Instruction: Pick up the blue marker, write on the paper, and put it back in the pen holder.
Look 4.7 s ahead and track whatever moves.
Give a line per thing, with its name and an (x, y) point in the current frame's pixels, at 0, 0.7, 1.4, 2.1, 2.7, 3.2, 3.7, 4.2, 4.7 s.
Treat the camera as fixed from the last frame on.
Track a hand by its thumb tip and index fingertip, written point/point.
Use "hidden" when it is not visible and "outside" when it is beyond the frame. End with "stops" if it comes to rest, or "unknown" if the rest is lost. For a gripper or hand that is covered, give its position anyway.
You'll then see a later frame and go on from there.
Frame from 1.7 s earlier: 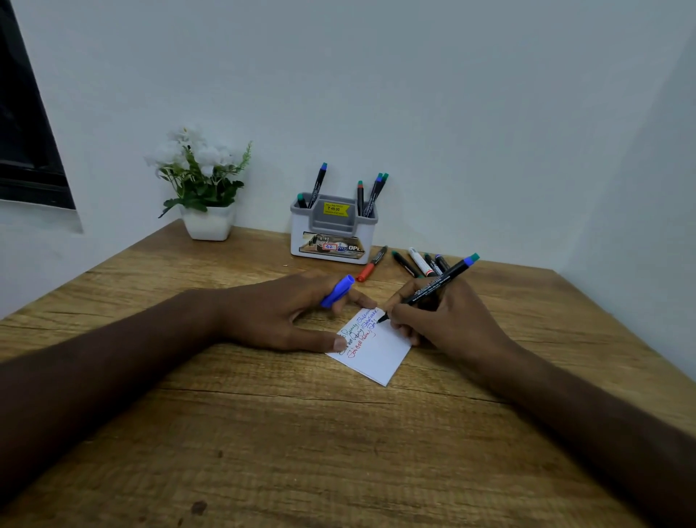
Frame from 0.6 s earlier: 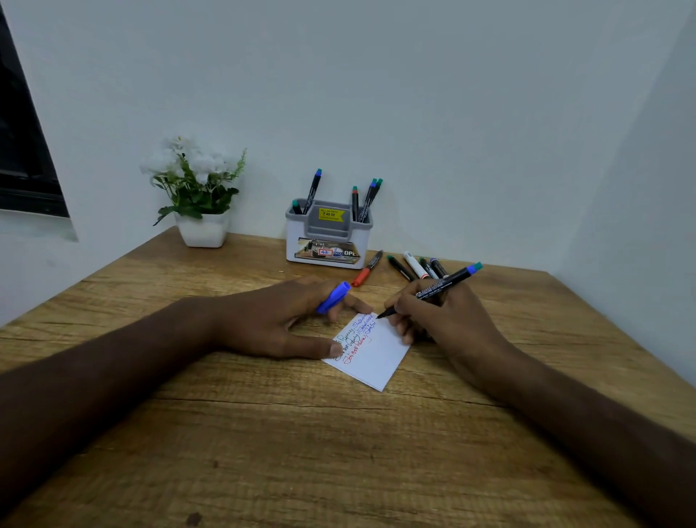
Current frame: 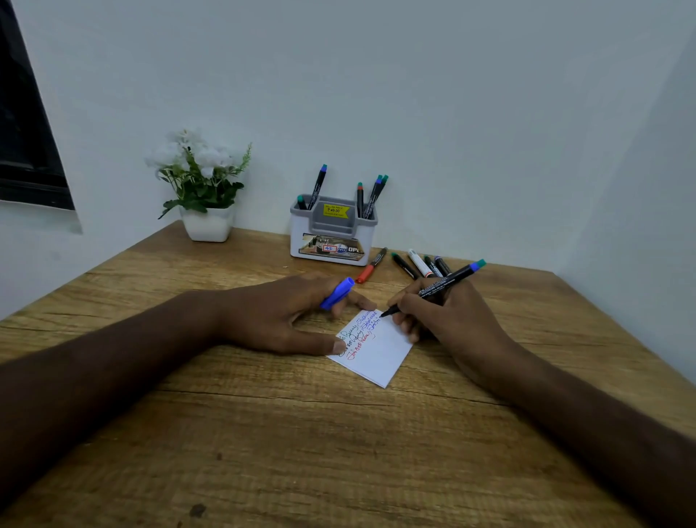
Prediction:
black marker with blue band: (433, 288) (432, 289) (434, 287) (444, 277) (420, 292) (407, 286) (368, 237) (318, 107) (317, 180)
blue marker cap: (338, 292) (338, 292) (338, 293) (346, 297) (347, 303) (357, 298) (337, 271) hidden hidden
left hand: (347, 341)/(367, 312) (344, 339)/(358, 309) (344, 341)/(362, 309) (349, 346)/(367, 303) (354, 332)/(349, 318) (357, 305)/(351, 315) (345, 279)/(356, 275) (301, 130)/(313, 153) (312, 182)/(307, 194)
right hand: (404, 302)/(396, 310) (402, 302)/(397, 310) (405, 302)/(401, 308) (421, 279)/(403, 278) (392, 294)/(384, 289) (391, 286)/(383, 291) (390, 337)/(390, 325) (385, 333)/(385, 327) (385, 333)/(383, 326)

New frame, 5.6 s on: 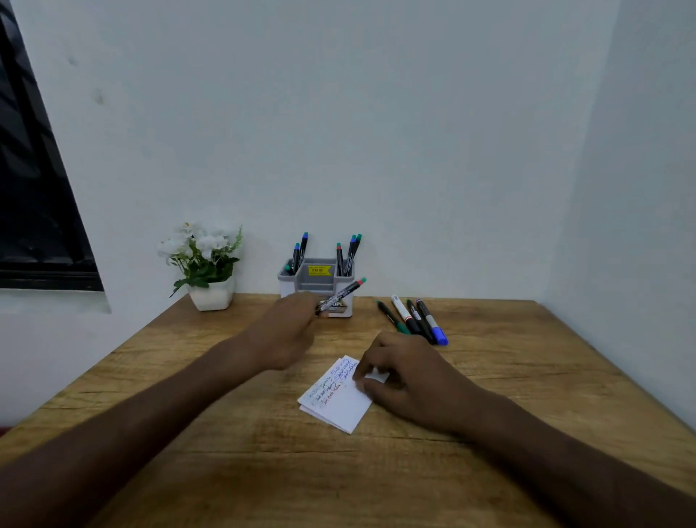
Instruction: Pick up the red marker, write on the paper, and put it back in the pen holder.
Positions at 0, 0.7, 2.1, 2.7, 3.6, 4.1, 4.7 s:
black marker with red band: (338, 297) (348, 309) (371, 355) (375, 355) (378, 353) (381, 350) (385, 347)
left hand: (311, 316)/(318, 319) (323, 319)/(331, 336) (322, 388)/(339, 359) stops
right hand: (359, 379)/(352, 372) (367, 375)/(355, 366) (339, 389)/(333, 387) (343, 387)/(336, 389) (345, 380)/(340, 381) (347, 376)/(344, 379) (351, 374)/(347, 376)

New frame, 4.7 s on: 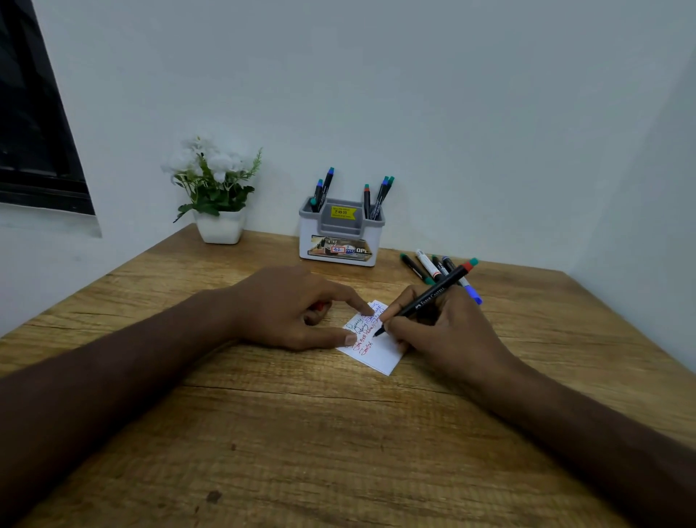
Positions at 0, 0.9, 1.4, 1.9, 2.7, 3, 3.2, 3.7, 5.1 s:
black marker with red band: (426, 297) (426, 297) (428, 294) (431, 295) (436, 285) (447, 277) (445, 275) (420, 289) (338, 185)
red marker cap: (318, 306) (318, 307) (317, 308) (317, 306) (350, 266) (361, 278) (357, 280) (367, 291) hidden
left hand: (354, 333)/(373, 304) (354, 334)/(373, 306) (355, 333)/(374, 306) (354, 334)/(375, 306) (336, 276)/(371, 269) (359, 287)/(372, 273) (357, 290)/(374, 273) (374, 300)/(384, 290) (340, 187)/(326, 185)
right hand: (387, 322)/(385, 323) (387, 321)/(385, 323) (389, 316)/(388, 321) (392, 315)/(391, 320) (411, 292)/(407, 290) (435, 274)/(424, 272) (434, 274)/(430, 271) (397, 289)/(395, 281) (387, 330)/(385, 326)

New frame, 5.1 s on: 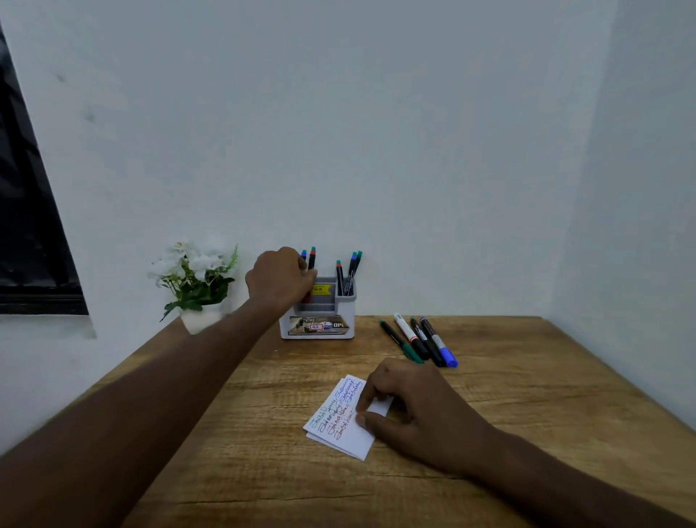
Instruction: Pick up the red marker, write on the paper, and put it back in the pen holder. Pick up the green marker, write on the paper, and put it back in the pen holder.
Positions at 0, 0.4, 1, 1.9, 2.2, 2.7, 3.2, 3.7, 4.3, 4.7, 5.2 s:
black marker with red band: (311, 266) (327, 289) stops
black marker with green end: (400, 342) (400, 342) (400, 354) (384, 353) (385, 358) (421, 332) (393, 361) (394, 359) (396, 359) stops
green marker cap: (411, 353) (411, 353) (392, 362) (360, 379) (353, 372) (339, 375) stops
left hand: (312, 268)/(301, 267) (353, 395)/(362, 372) (346, 405)/(361, 383) (351, 390)/(349, 402) (342, 378)/(338, 401) (350, 417)/(356, 385) (356, 435)/(348, 382) (355, 433)/(347, 388) (356, 435)/(349, 396) stops
right hand: (358, 414)/(358, 408) (358, 414)/(357, 408) (408, 364)/(409, 360) (363, 372)/(353, 364) (376, 354)/(355, 364) (416, 320)/(399, 343) (357, 382)/(365, 383) (363, 378)/(363, 381) (368, 381)/(367, 384) stops

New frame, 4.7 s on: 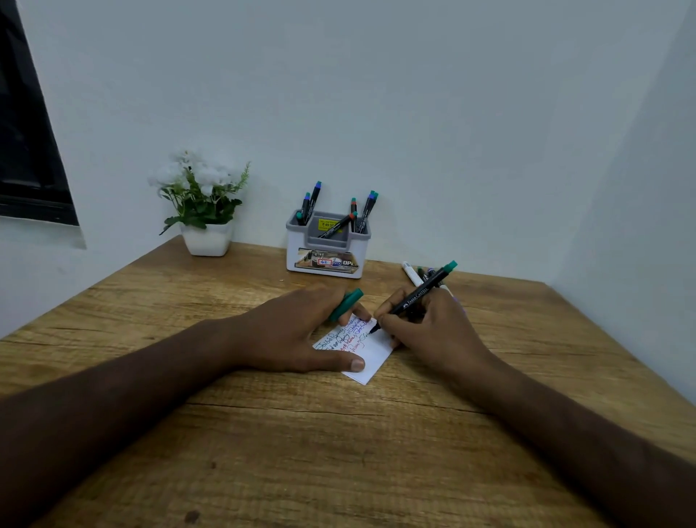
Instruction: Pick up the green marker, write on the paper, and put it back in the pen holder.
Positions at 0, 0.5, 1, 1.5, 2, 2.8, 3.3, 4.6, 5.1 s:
black marker with green end: (414, 296) (416, 295) (416, 295) (420, 293) (436, 285) (407, 292) (400, 293) (335, 201) (312, 203)
folded white paper with writing: (357, 347) (357, 347) (357, 347) (357, 347) (357, 347) (357, 347) (357, 347) (378, 340) (382, 346)
left hand: (370, 361)/(363, 326) (370, 362)/(363, 329) (370, 362)/(364, 328) (368, 361)/(366, 326) (370, 357)/(379, 324) (363, 337)/(359, 324) (358, 311)/(357, 323) (339, 189)/(325, 192) (364, 335)/(374, 317)
right hand: (383, 315)/(379, 318) (385, 315)/(380, 316) (387, 314)/(381, 314) (392, 313)/(387, 311) (402, 302)/(401, 299) (386, 299)/(385, 296) (368, 296)/(370, 298) (368, 345)/(365, 338) (379, 333)/(376, 329)

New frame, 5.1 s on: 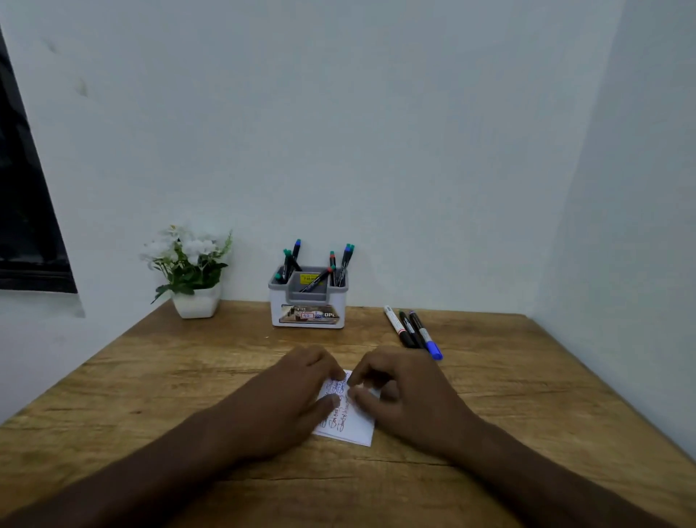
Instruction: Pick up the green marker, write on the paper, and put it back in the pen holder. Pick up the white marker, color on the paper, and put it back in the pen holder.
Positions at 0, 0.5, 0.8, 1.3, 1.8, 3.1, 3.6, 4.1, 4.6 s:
white whiteboard marker: (398, 326) (402, 340) (394, 352) (373, 355) (365, 351) (377, 368) (379, 367) (383, 363) (387, 360)
black marker cap: (407, 340) (416, 355) (418, 368) (326, 389) (319, 372) (305, 371) stops
folded white paper with writing: (346, 410) (331, 409) (320, 413) stops
left hand: (340, 392)/(350, 372) (336, 394)/(352, 372) (335, 393)/(357, 378) (345, 407)/(347, 385) (332, 379)/(336, 380) (322, 391)/(313, 385) stops
right hand: (353, 390)/(350, 386) (397, 352)/(402, 342) (408, 362)/(401, 350) (349, 370)/(359, 359) (358, 355)/(334, 355) (354, 385)/(355, 386) (358, 382)/(359, 382) (360, 376)/(365, 378) (365, 374)/(368, 374)

